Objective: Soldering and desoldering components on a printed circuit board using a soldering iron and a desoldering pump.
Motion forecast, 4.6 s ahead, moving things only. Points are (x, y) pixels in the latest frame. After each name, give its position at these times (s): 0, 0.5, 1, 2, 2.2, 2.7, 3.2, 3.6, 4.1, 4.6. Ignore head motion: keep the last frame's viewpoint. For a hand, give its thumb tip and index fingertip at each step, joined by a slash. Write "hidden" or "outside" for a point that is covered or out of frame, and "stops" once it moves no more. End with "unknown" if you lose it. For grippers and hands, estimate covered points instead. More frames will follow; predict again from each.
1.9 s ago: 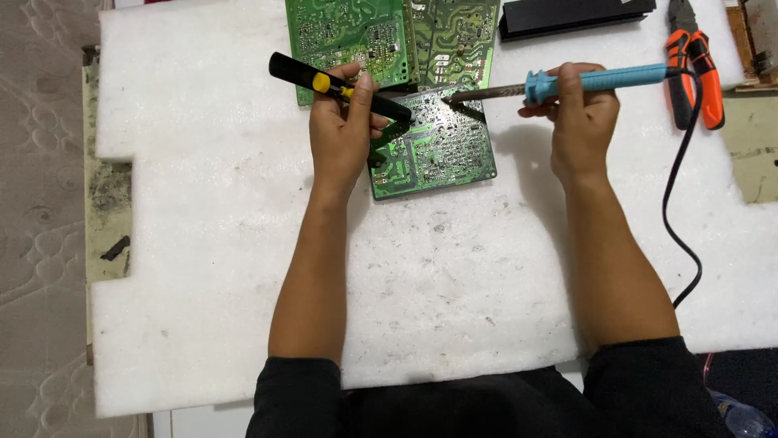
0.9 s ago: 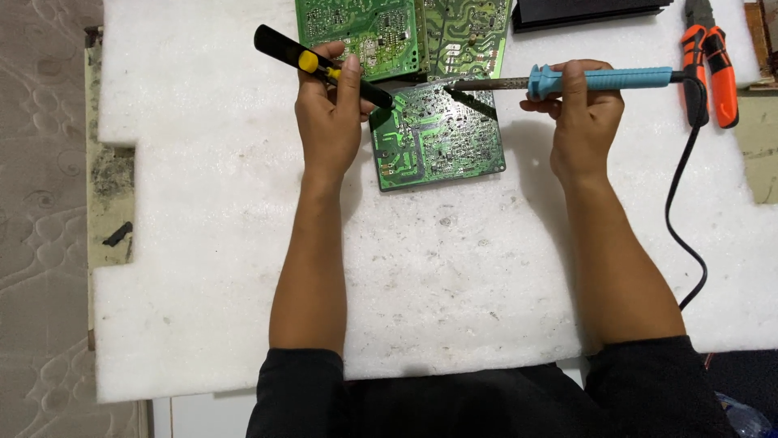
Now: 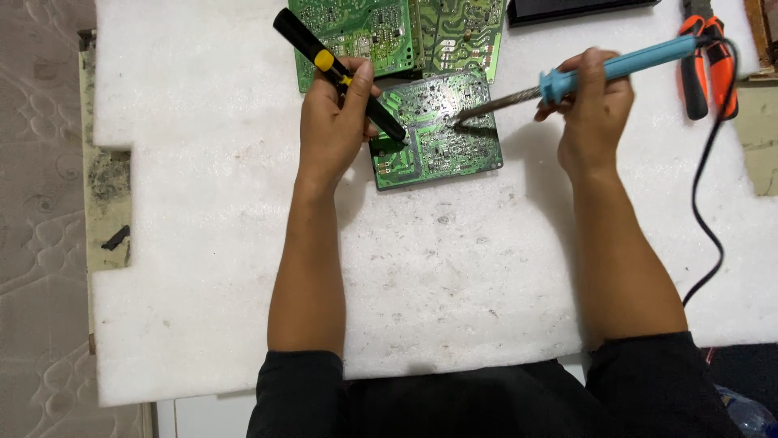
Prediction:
blue soldering iron: (574, 80) (567, 75) (589, 66) (567, 76) (536, 89) (550, 82) (568, 79) (612, 65) (628, 57) (600, 60)
black and yellow desoldering pump: (339, 75) (333, 73) (332, 71) (329, 72) (324, 72) (338, 75) (411, 142) (426, 165) (331, 84) (464, 177)
small green circuit board: (435, 130) (435, 130) (435, 130) (435, 130) (435, 130) (435, 130) (431, 128) (431, 121) (417, 60) (455, 123)
left hand: (366, 67)/(368, 70) (361, 66)/(361, 63) (359, 65)/(359, 60) (356, 65)/(356, 62) (346, 62)/(348, 58) (368, 65)/(367, 68) (438, 145)/(439, 143) (424, 154)/(427, 162) (364, 78)/(356, 82) (471, 152)/(464, 171)
right hand: (594, 51)/(570, 71) (601, 45)/(567, 64) (629, 37)/(594, 48) (592, 51)/(566, 62) (552, 63)/(532, 74) (572, 56)/(544, 69) (592, 48)/(563, 60) (655, 39)/(618, 49) (680, 38)/(642, 47) (646, 39)/(611, 49)

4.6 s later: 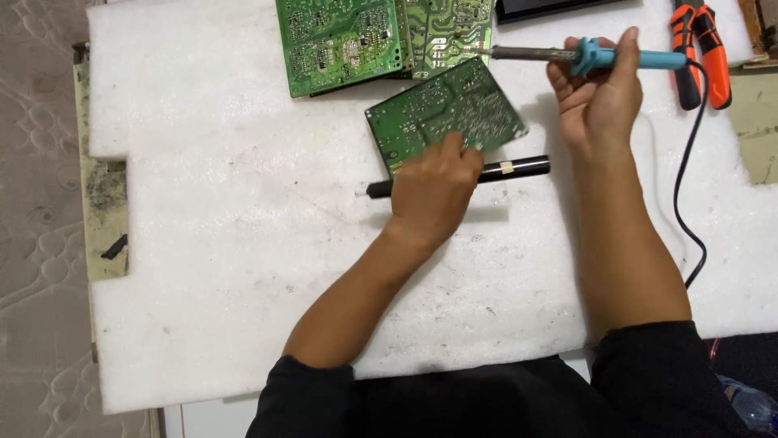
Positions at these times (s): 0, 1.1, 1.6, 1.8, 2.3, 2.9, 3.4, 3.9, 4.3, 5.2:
blue soldering iron: (591, 56) (560, 73) (545, 81) (547, 78) (562, 70) (572, 66) (584, 65) (573, 70) (588, 67) (577, 62)
black and yellow desoldering pump: (457, 176) (341, 87) (318, 81) (319, 84) (303, 80) (319, 77) (315, 85) (325, 89) stops
small green circuit board: (446, 123) (430, 127) stops
left hand: (464, 151)/(457, 170) (364, 76)/(340, 45) (331, 65)/(327, 42) (329, 64)/(330, 46) (327, 70)/(305, 41) (340, 69)/(323, 42) (335, 71)/(317, 49) (335, 72)/(328, 57) (339, 68)/(337, 57) (330, 67)/(323, 54)
right hand: (635, 33)/(601, 44) (580, 44)/(550, 60) (561, 53)/(533, 70) (564, 48)/(538, 63) (581, 45)/(555, 58) (590, 41)/(570, 54) (607, 33)/(580, 52) (592, 40)/(566, 55) (609, 32)/(580, 47) (597, 38)/(579, 47)

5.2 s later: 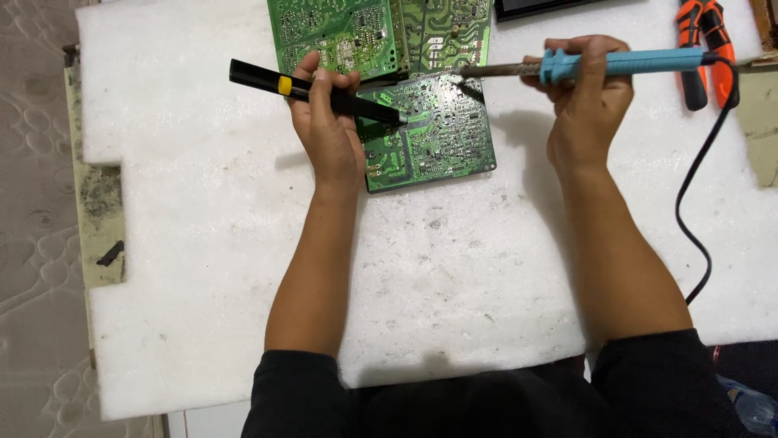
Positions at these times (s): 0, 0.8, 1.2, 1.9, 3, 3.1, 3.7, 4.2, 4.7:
blue soldering iron: (576, 64) (549, 77) (552, 74) (546, 80) (524, 91) (531, 90) (524, 94) (526, 94) (538, 88)
black and yellow desoldering pump: (315, 94) (312, 84) (323, 84) (316, 85) (303, 83) (304, 84) (307, 85) (312, 85) (315, 85)
left hand: (320, 73)/(314, 58) (332, 64)/(332, 59) (344, 68)/(344, 59) (329, 66)/(332, 60) (317, 66)/(319, 60) (319, 66)/(322, 59) (325, 67)/(325, 59) (333, 69)/(331, 60) (339, 69)/(334, 60)
right hand: (598, 40)/(578, 49) (556, 61)/(549, 65) (557, 59)/(550, 61) (554, 62)/(546, 66) (525, 76)/(516, 75) (533, 73)/(521, 75) (527, 80)/(515, 78) (530, 80)/(521, 78) (544, 71)/(537, 71)

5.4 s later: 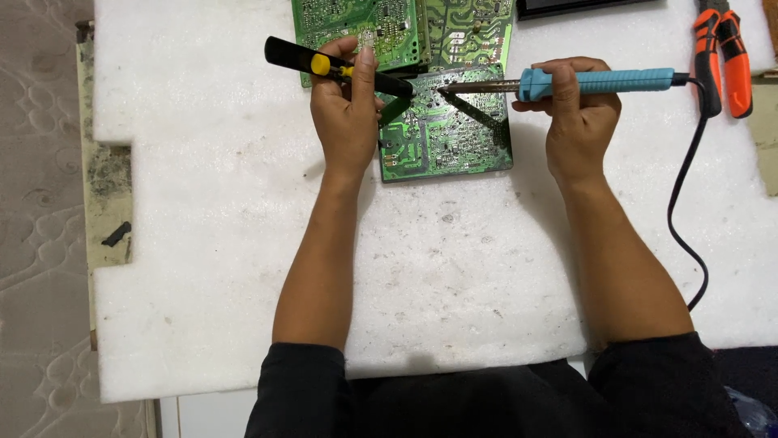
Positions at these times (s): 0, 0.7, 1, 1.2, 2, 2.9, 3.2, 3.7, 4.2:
blue soldering iron: (556, 84) (557, 81) (561, 72) (562, 76) (557, 83) (570, 77) (567, 78) (568, 76) (602, 67)
left hand: (365, 55)/(360, 44) (366, 55)/(360, 46) (374, 58)/(366, 45) (375, 57)/(367, 44) (376, 57)/(367, 44) stops
right hand: (563, 68)/(552, 70) (563, 64)/(554, 68) (569, 51)/(555, 66) (569, 54)/(560, 66) (559, 65)/(553, 71) (578, 55)/(563, 67) (573, 57)/(561, 66) (576, 55)/(566, 63) (619, 40)/(598, 57)

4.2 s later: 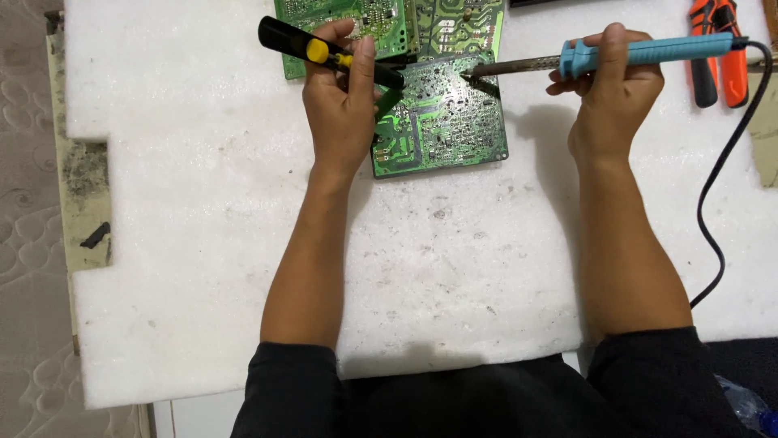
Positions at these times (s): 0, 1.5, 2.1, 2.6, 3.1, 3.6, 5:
blue soldering iron: (597, 56) (528, 87) (567, 65) (586, 60) (578, 58) (584, 58) (571, 65)
black and yellow desoldering pump: (332, 56) (297, 55) (305, 58) (319, 58) (308, 58) (313, 58) (321, 57)
left hand: (365, 45)/(357, 30) (321, 37)/(323, 35) (319, 39)/(321, 31) (334, 38)/(338, 31) (324, 39)/(325, 29) (332, 40)/(331, 31) (345, 44)/(338, 26)
right hand: (614, 27)/(592, 45) (538, 61)/(517, 77) (586, 42)/(563, 52) (605, 36)/(582, 46) (600, 35)/(576, 46) (607, 33)/(581, 45) (581, 44)/(564, 48)

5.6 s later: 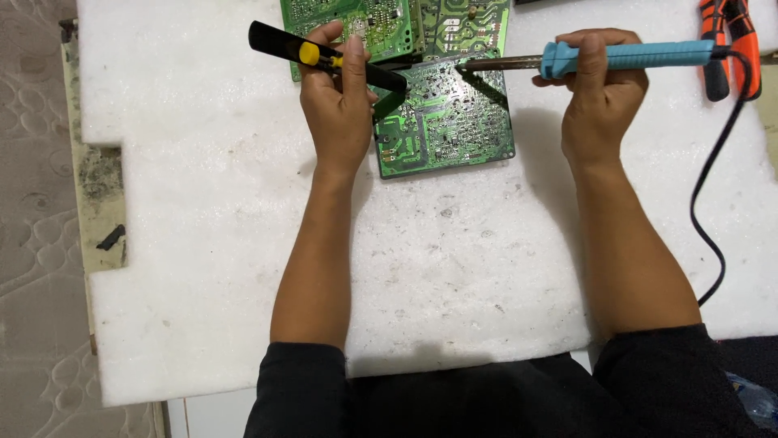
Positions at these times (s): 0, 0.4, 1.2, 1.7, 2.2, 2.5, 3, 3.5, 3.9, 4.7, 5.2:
blue soldering iron: (580, 60) (586, 57) (576, 56) (548, 75) (509, 93) (495, 101) (547, 84) (582, 73) (588, 79) (574, 78) (586, 68)
black and yellow desoldering pump: (328, 60) (328, 59) (329, 61) (301, 56) (298, 56) (298, 54) (300, 55) (332, 59) (356, 65) stops
left hand: (353, 45)/(345, 28) (355, 47)/(344, 28) (354, 48)/(345, 28) (325, 40)/(317, 27) (323, 40)/(314, 30) (323, 39)/(314, 28) (326, 40)/(315, 29) (356, 44)/(354, 34) (386, 57)/(380, 41) (385, 57)/(375, 37) (387, 59)/(374, 37)
right hand: (593, 38)/(576, 43) (599, 35)/(583, 41) (589, 35)/(569, 39) (550, 58)/(541, 61) (506, 80)/(494, 77) (490, 90)/(482, 89) (549, 65)/(533, 71) (583, 49)/(570, 60) (594, 46)/(571, 69) (576, 54)/(560, 65) (594, 44)/(580, 51)

